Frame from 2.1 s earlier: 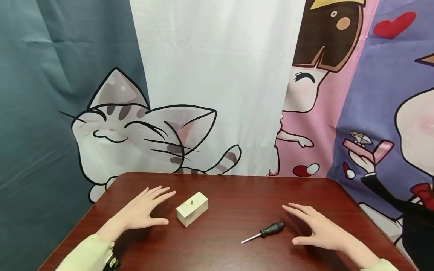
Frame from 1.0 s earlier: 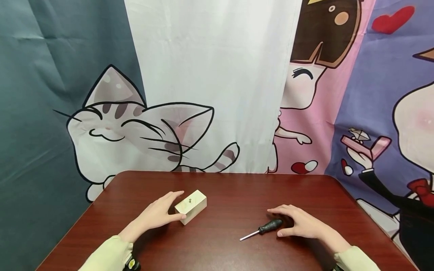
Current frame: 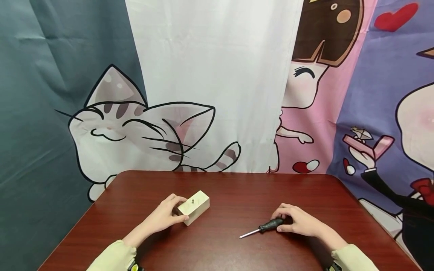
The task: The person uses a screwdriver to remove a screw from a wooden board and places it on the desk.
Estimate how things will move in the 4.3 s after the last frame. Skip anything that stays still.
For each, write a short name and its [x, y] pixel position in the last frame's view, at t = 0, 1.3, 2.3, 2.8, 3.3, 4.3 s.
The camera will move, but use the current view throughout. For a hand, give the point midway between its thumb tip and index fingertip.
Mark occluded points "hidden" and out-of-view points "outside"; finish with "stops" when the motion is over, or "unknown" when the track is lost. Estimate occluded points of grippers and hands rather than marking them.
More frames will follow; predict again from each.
pale wooden block: [194, 208] [200, 210] [208, 212] [215, 213] [222, 216] [224, 220]
black-handled screwdriver: [263, 228] [260, 221] [255, 210] [251, 206] [244, 194] [239, 192]
small metal screw: [193, 201] [199, 204] [206, 206] [214, 207] [221, 210] [224, 213]
left hand: [187, 211] [191, 211] [199, 211] [206, 212] [212, 215] [215, 218]
right hand: [274, 227] [269, 218] [258, 203] [253, 192] [247, 180] [244, 179]

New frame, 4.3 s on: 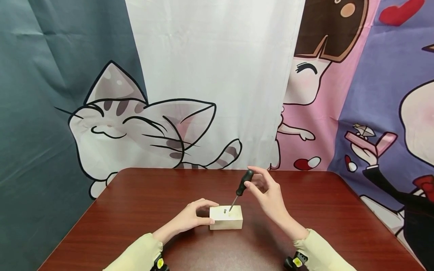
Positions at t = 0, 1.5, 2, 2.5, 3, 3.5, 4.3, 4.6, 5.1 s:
pale wooden block: [226, 218] [233, 225] stops
black-handled screwdriver: [241, 190] [244, 195] [246, 197] [248, 200] [243, 198] stops
small metal screw: [225, 211] [232, 219] stops
left hand: [216, 215] [223, 223] stops
right hand: [246, 177] [251, 183] [253, 185] [253, 188] [245, 184] [245, 182] [242, 182] stops

